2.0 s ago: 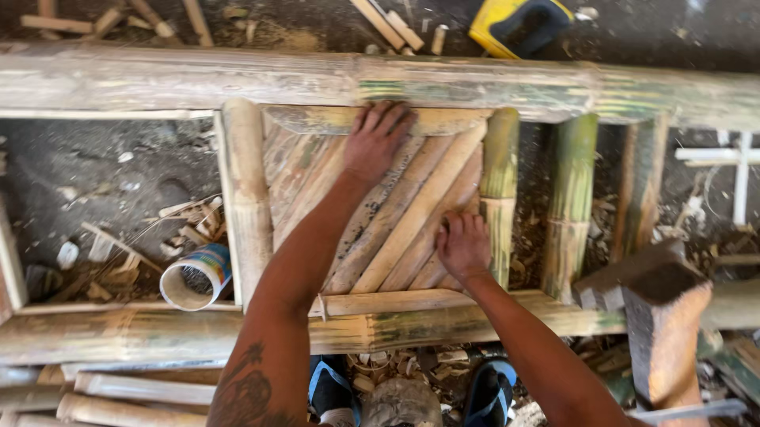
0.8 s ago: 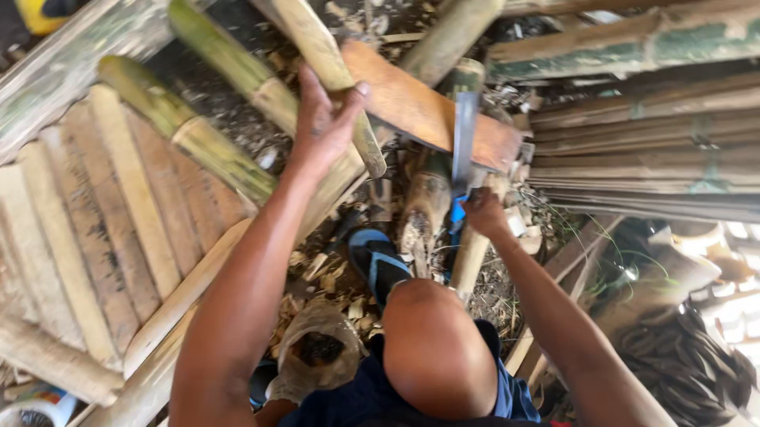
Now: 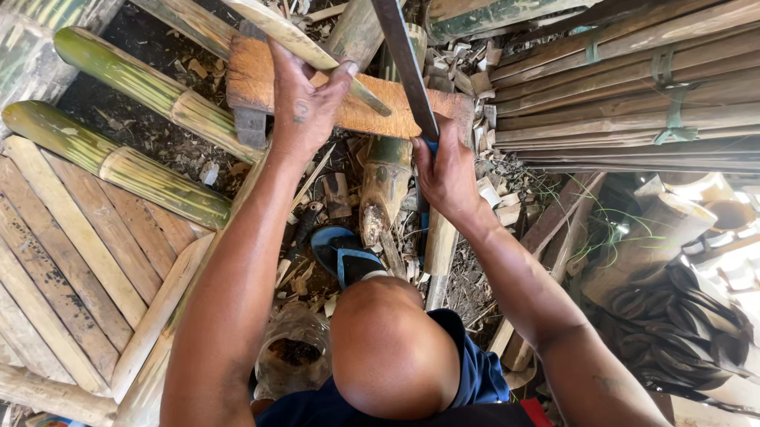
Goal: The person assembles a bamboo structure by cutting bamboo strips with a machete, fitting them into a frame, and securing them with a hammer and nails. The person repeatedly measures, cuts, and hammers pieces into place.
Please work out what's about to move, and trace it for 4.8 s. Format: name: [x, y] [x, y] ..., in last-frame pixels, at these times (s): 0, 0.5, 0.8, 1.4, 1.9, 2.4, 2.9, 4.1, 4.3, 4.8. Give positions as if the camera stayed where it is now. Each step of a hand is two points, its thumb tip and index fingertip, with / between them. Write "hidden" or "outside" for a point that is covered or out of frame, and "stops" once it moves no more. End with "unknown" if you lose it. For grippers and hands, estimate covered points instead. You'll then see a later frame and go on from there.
curved bamboo strip with tapered ends: [297, 43] [291, 42] [285, 42] [284, 31] [276, 29] [244, 40] [243, 52] [262, 140] [252, 141] [106, 223]
machete with blue handle: [410, 77] [403, 73] [375, 73] [391, 67] [373, 63] [373, 73] [379, 83] [388, 111] [389, 125] [358, 154]
left hand: [351, 70]/[279, 12] [348, 67]/[286, 17] [341, 68]/[267, 15] [336, 55]/[261, 7] [329, 58]/[240, 9] [323, 59]/[231, 32] [316, 64]/[223, 37] [293, 122]/[238, 141] [271, 120]/[230, 147] [126, 200]/[85, 224]
right hand: [422, 141]/[433, 126] [409, 132]/[424, 120] [402, 138]/[412, 131] [403, 127]/[413, 122] [399, 135]/[409, 125] [390, 130]/[400, 119] [397, 141]/[408, 135] [370, 148]/[370, 153] [379, 158]/[378, 164] [294, 150]/[293, 154]

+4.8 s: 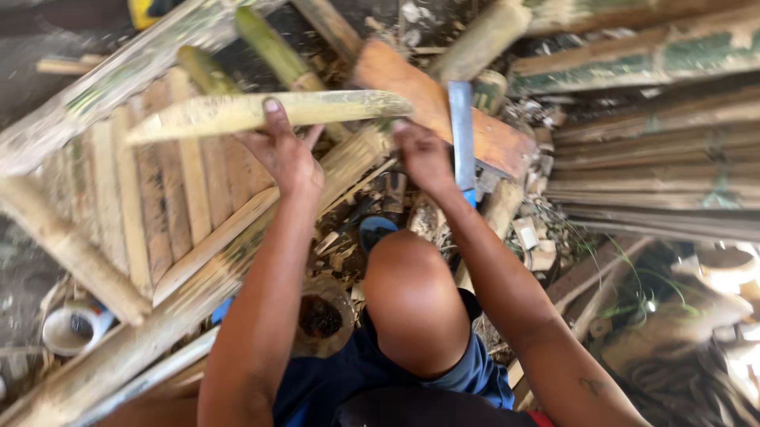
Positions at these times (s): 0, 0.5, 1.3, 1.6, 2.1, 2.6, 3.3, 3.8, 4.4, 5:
curved bamboo strip with tapered ends: [271, 111] [115, 171] [56, 116] [42, 117] [29, 125] [36, 121] [13, 145] [19, 169] stops
claw hammer with black grip: hidden hidden hidden hidden hidden hidden hidden hidden [314, 265] [260, 236]
left hand: [274, 109]/[226, 122] [165, 146]/[123, 131] [158, 122]/[142, 101] [153, 121]/[132, 97] [146, 134]/[127, 111] [148, 140]/[127, 115] [138, 160]/[117, 132] [24, 327]/[25, 322] [326, 342]/[330, 331] [314, 310]/[317, 308]
right hand: [398, 126]/[392, 131] [273, 126]/[267, 110] [224, 157]/[214, 139] [226, 158]/[213, 140] [231, 164]/[217, 146] [235, 164]/[223, 148] [227, 164]/[217, 148] [292, 283]/[286, 276] [326, 267]/[312, 252] [256, 245]/[256, 237]

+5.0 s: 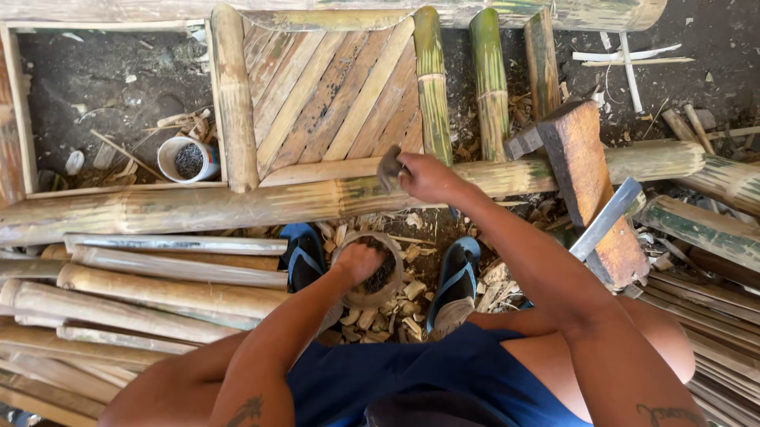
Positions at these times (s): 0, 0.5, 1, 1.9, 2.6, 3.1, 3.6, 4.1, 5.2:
curved bamboo strip with tapered ends: [327, 19] [327, 19] outside outside outside outside outside outside outside
claw hammer with black grip: [410, 176] [443, 48] [469, 29] [450, 21] [448, 31] [458, 41] [462, 24] [447, 45] [467, 40]
left hand: [371, 261]/[371, 260] [378, 103]/[395, 103] outside outside outside outside [375, 24]/outside [372, 16]/outside [373, 18]/outside
right hand: [403, 180]/[402, 173] [440, 68]/[443, 58] [473, 42]/[478, 44] [459, 27]/[459, 21] [465, 33]/[463, 36] [459, 28]/[462, 24] [467, 32]/[473, 31] [451, 48]/[460, 43] [463, 23]/[455, 29]

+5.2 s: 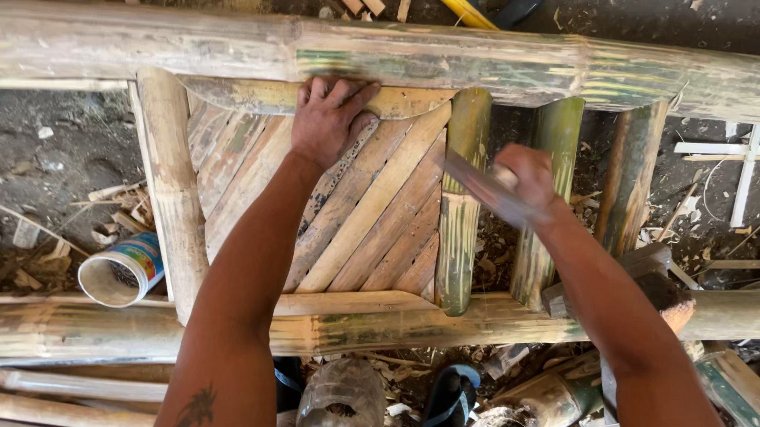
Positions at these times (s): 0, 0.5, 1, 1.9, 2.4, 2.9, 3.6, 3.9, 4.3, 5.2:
curved bamboo strip with tapered ends: [317, 98] [313, 97] [311, 93] [313, 74] stops
claw hammer with black grip: [499, 184] [472, 146] [476, 117] [419, 178] [394, 200] [386, 206] [419, 212] [419, 213] [389, 128] [331, 97]
left hand: [373, 118]/[377, 84] [371, 113]/[374, 80] [369, 112]/[372, 78] [376, 362]/[374, 355] [362, 370]/[368, 355] [382, 404]/[388, 395] [258, 60]/[265, 40] [255, 50]/[260, 50] [268, 48]/[262, 40] [270, 60]/[262, 41]
right hand: [498, 171]/[482, 155] [479, 126]/[484, 125] [479, 119]/[487, 120] [414, 197]/[420, 194] [396, 208]/[405, 202] [393, 216]/[404, 209] [423, 228]/[433, 224] [424, 230]/[434, 230] [403, 158]/[411, 136] [354, 109]/[361, 101]

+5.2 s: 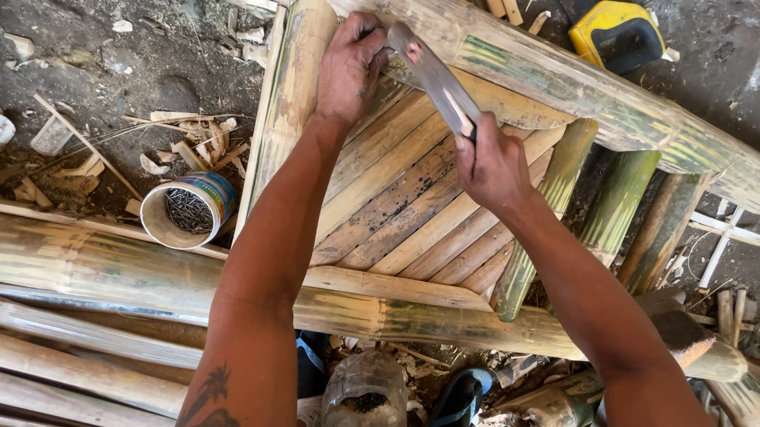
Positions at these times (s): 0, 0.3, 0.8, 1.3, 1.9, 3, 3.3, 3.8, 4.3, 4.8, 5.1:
claw hammer with black grip: [457, 113] [452, 117] [465, 109] [445, 99] [449, 87] [441, 129] [429, 127] [445, 171] stops
straight flat bamboo strip: hidden hidden hidden hidden hidden hidden hidden [108, 278] [117, 261] [193, 231] [325, 196]
left hand: [387, 56]/[391, 38] [386, 59]/[393, 43] [365, 60]/[365, 53] [372, 64]/[364, 61] [362, 57]/[361, 55] [344, 51]/[347, 26] [260, 143]/[263, 117] [187, 228]/[193, 220] [179, 274]/[197, 245] [244, 190]/[253, 162] [309, 163]/[309, 132]
right hand: [463, 128]/[469, 122] [463, 135]/[463, 113] [466, 129]/[475, 121] [454, 126]/[468, 121] [454, 115]/[465, 111] [446, 145]/[459, 136] [435, 153]/[440, 131] [338, 239]/[327, 222] [329, 244]/[319, 231] [330, 207]/[335, 178] [324, 222]/[325, 209]

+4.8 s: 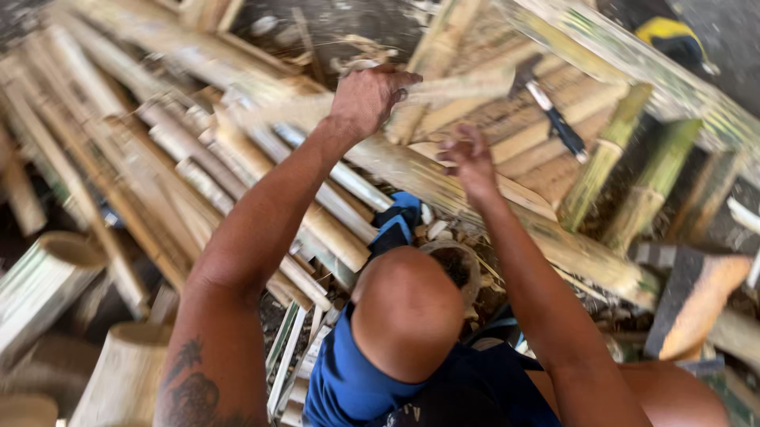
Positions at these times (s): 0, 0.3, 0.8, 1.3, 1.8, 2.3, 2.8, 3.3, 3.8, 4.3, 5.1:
machete with blue handle: hidden [642, 421] [642, 421] [642, 421] [642, 421] [577, 396] [591, 404] [652, 281] [635, 290] outside [699, 401]
straight flat bamboo strip: [374, 98] [447, 131] [453, 113] [478, 127] [723, 292] [707, 343] [567, 221] [547, 186] [562, 183] [677, 310] [720, 318]
left hand: [403, 98]/[415, 81] [440, 113]/[448, 91] [416, 150]/[417, 139] [459, 116]/[453, 96] [756, 217]/[753, 192] [723, 301]/[704, 268] [574, 188]/[577, 178] [551, 157]/[550, 149] [568, 166]/[560, 144] [659, 356]/[653, 348] [653, 358]/[661, 355]
right hand: [447, 142]/[456, 128] [431, 169]/[434, 163] [441, 134]/[444, 136] [473, 149]/[474, 144] [688, 362]/[690, 358] [526, 391]/[534, 400] [538, 398]/[551, 413] [591, 306]/[601, 312] [576, 319]/[588, 327] outside [633, 424]/outside

